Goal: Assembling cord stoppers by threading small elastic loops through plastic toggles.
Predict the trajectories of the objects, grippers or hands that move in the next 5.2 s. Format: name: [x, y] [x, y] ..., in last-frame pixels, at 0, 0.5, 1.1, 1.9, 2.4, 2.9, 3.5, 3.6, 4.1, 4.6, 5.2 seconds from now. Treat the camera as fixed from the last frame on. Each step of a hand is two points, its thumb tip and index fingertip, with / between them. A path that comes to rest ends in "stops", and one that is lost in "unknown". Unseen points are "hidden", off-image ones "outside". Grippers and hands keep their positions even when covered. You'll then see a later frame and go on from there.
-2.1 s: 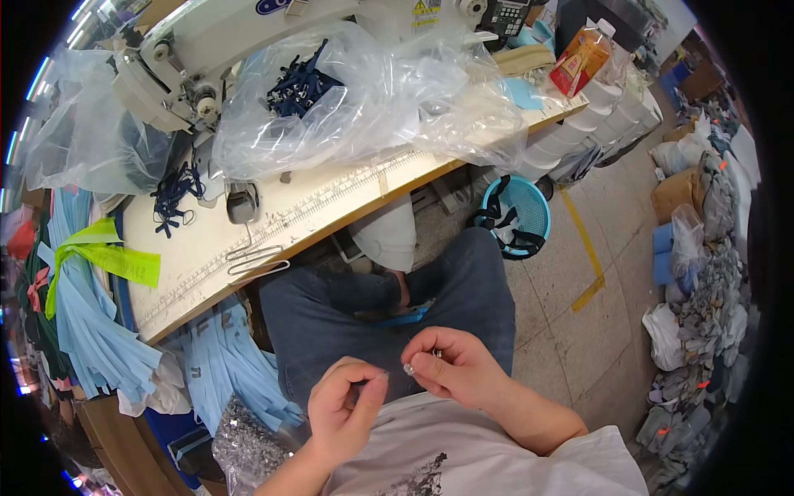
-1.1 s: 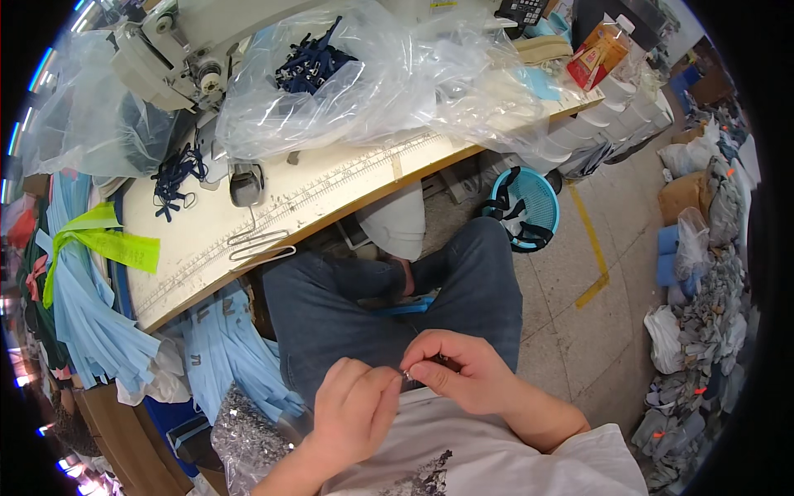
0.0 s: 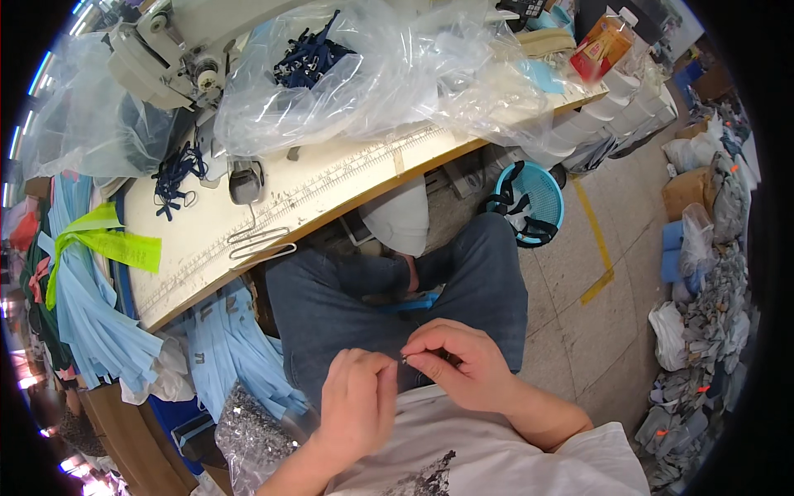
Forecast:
handful of silver toggles: [449, 358] [448, 352] [447, 350] [442, 348] [449, 359] [448, 340] [454, 349] [455, 351] [449, 352] [456, 360] [456, 353]
left hand: [389, 368]/[388, 366] [391, 373]/[391, 369] [389, 379]/[397, 364] [391, 365]/[393, 359] [394, 378]/[390, 358] [392, 371]/[392, 363] [400, 389]/[402, 372] [399, 379]/[399, 359] [384, 368]/[391, 355] [402, 371]/[400, 354] [402, 374]/[400, 358]

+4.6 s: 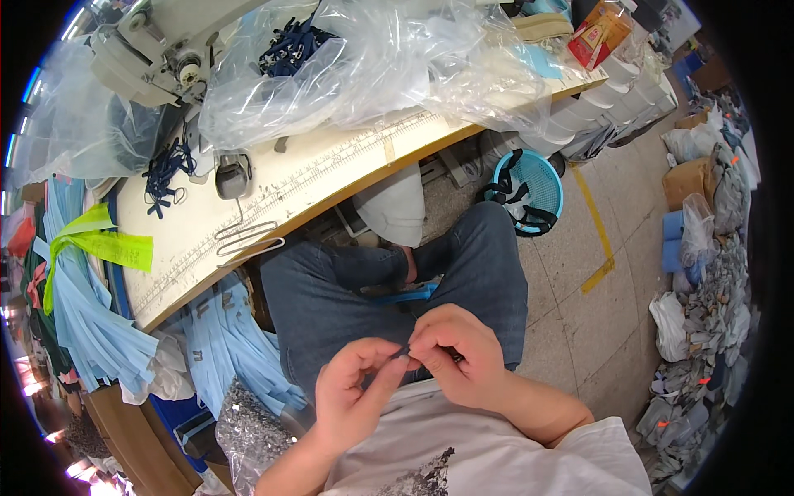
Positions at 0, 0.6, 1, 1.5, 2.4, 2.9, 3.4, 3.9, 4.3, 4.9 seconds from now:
navy cord loop: [401, 353] [408, 354] [404, 352] [413, 337] [409, 327] [367, 343] [314, 340] hidden hidden hidden
small silver toggle: hidden hidden [398, 357] [394, 355] [396, 338] [359, 357] [307, 363] hidden hidden hidden
navy cord loop: hidden hidden hidden hidden hidden hidden hidden hidden [161, 205] [97, 205]
handful of silver toggles: [453, 355] [453, 348] [449, 348] [458, 319] [453, 312] [412, 322] [360, 307] [379, 124] hidden hidden
left hand: [398, 366]/[396, 349] [398, 370]/[395, 353] [391, 367]/[385, 352] [393, 362]/[396, 336] [399, 362]/[395, 327] [371, 364]/[351, 345] [312, 372]/[286, 348] [195, 266]/[189, 256] [161, 219]/[155, 216] [102, 228]/[104, 220]
right hand: [417, 351]/[418, 344] [418, 353]/[414, 344] [411, 358]/[408, 345] [433, 323]/[428, 322] [428, 319]/[420, 316] [386, 331]/[382, 326] [331, 310]/[331, 311] [333, 74]/[332, 83] [384, 349]/[374, 342] [391, 388]/[380, 396]

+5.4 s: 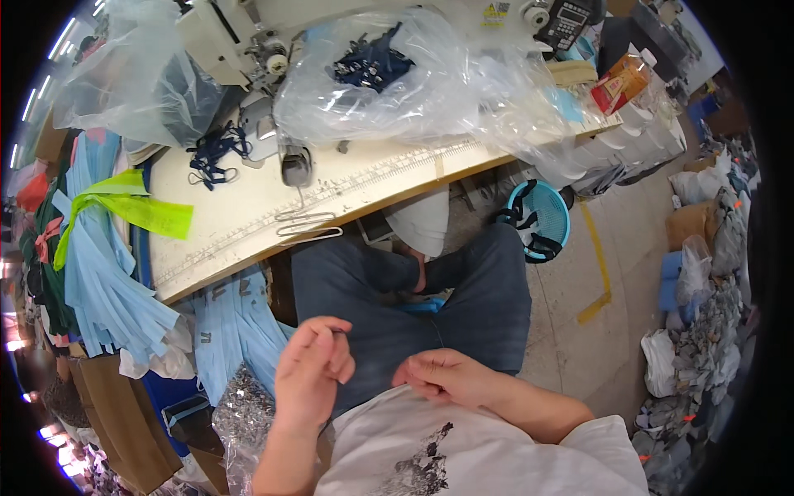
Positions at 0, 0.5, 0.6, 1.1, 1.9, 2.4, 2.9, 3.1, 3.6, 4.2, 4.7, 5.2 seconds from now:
navy cord loop: [335, 332] [408, 361] [412, 362] [402, 356] [384, 373] [384, 369] [417, 349] [401, 372] [412, 360] [423, 345] stops
small silver toggle: hidden [442, 358] [444, 354] [432, 352] [424, 359] [423, 357] [421, 354] [421, 359] hidden hidden hidden hidden
handful of silver toggles: hidden hidden hidden hidden [447, 342] [456, 347] [459, 343] [461, 343] [460, 335] [470, 340] [472, 343] [460, 341]
left hand: [321, 334]/[339, 324] [402, 372]/[409, 351] [406, 372]/[410, 356] [399, 365]/[398, 354] [409, 369]/[408, 359] [408, 364]/[407, 359] [413, 366]/[409, 352] [418, 367]/[416, 350] [415, 369]/[411, 348] [412, 355]/[415, 342] [411, 358]/[414, 345] [407, 360]/[410, 343]
right hand: [411, 364]/[397, 386] [450, 356]/[432, 352] [451, 353]/[433, 348] [442, 341]/[430, 348] [432, 353]/[423, 348] [430, 360]/[423, 349] [432, 355]/[426, 335] [433, 356]/[430, 334] [436, 337]/[443, 324] [436, 346]/[446, 326] [435, 349]/[446, 331] [427, 351]/[432, 333]

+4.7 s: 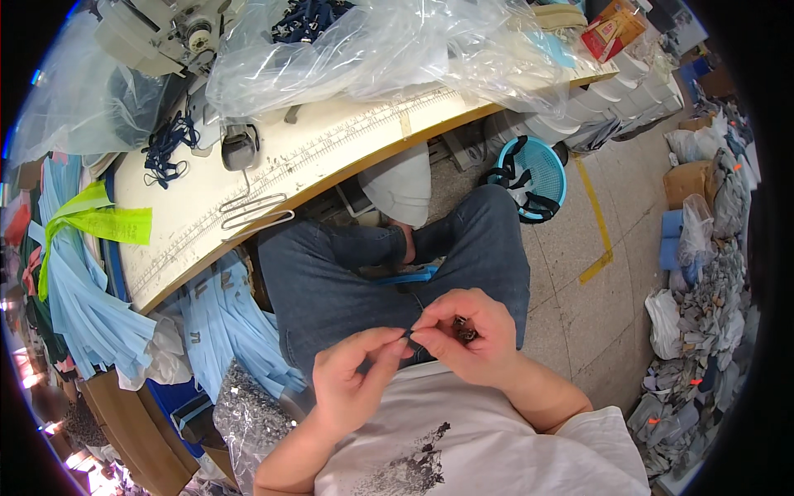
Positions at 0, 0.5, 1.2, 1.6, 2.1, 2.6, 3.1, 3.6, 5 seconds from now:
navy cord loop: [407, 335] [404, 338] [399, 333] [400, 333] [403, 339] [402, 330] [380, 335] [367, 321] hidden
small silver toggle: hidden hidden [382, 336] [383, 337] [383, 337] [383, 337] [361, 351] hidden hidden
handful of silver toggles: [463, 330] [449, 328] [446, 318] [447, 318] [448, 315] [451, 307] [432, 303] [422, 300] [435, 360]
left hand: [396, 348]/[398, 334] [392, 351]/[394, 332] [383, 346]/[376, 328] [389, 342]/[387, 331] [381, 359]/[376, 343] [381, 345]/[376, 329] [360, 373]/[358, 342] [348, 342]/[339, 335] [133, 192]/[139, 188]
right hand: [421, 338]/[431, 318] [413, 340]/[416, 321] [414, 332]/[415, 326] [417, 329]/[417, 323] [424, 323]/[422, 320] [427, 319]/[426, 312] [404, 313]/[404, 306] [386, 310]/[388, 302] [415, 330]/[407, 334]

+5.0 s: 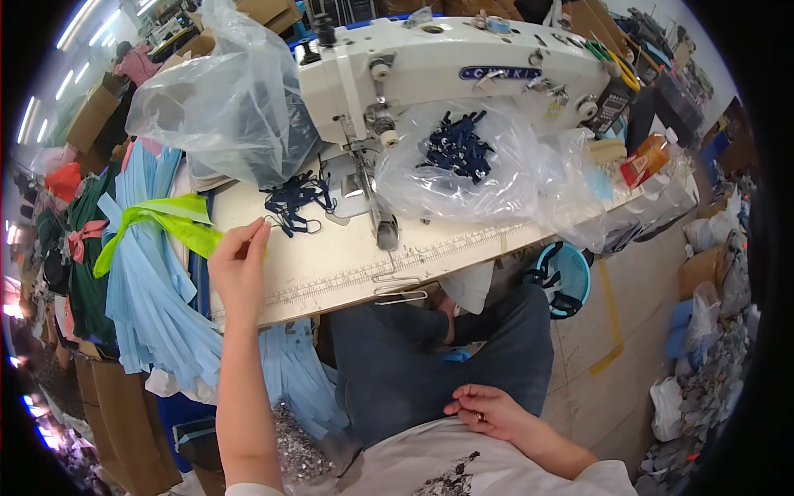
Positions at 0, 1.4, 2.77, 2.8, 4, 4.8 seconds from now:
navy cord loop: [272, 222] [286, 317] [423, 417] [424, 417] [462, 399] [462, 398]
handful of silver toggles: [480, 417] hidden [494, 396] [496, 397] [503, 399] [500, 389]
left hand: [261, 226]/[262, 224] [274, 289]/[279, 278] [444, 412]/[443, 405] [445, 412]/[445, 405] [458, 404]/[458, 397] [457, 405]/[459, 395]
right hand: [468, 392]/[461, 396] [467, 410]/[455, 412] [466, 408]/[463, 394] [466, 409]/[464, 395] [469, 407]/[474, 393] [476, 401]/[471, 392]

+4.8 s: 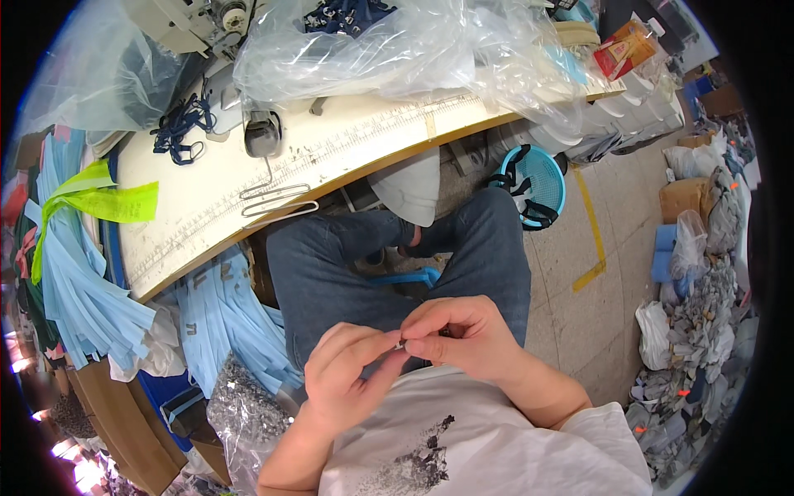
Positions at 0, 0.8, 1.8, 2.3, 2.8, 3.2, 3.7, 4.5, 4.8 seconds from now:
navy cord loop: [398, 343] [411, 340] [406, 327] [404, 323] [403, 329] [408, 328] stops
small silver toggle: [401, 345] hidden [391, 329] [391, 334] [392, 339] [392, 335] [396, 332] [399, 334] [391, 343]
handful of silver toggles: [449, 331] [457, 331] [452, 322] [449, 320] [451, 318] [457, 316] hidden hidden hidden
left hand: [396, 352]/[392, 342] [402, 360]/[398, 342] [402, 340]/[392, 318] [391, 338]/[390, 325] [394, 350]/[385, 332] [397, 343]/[386, 326] [393, 339]/[392, 328] [399, 344]/[390, 329] [395, 354]/[381, 340]
right hand: [416, 348]/[408, 337] [428, 348]/[428, 313] [420, 337]/[413, 325] [416, 329]/[411, 323] [420, 328]/[416, 321] [427, 318]/[425, 315] [427, 313]/[426, 311] [437, 305]/[435, 302] [440, 305]/[437, 302]

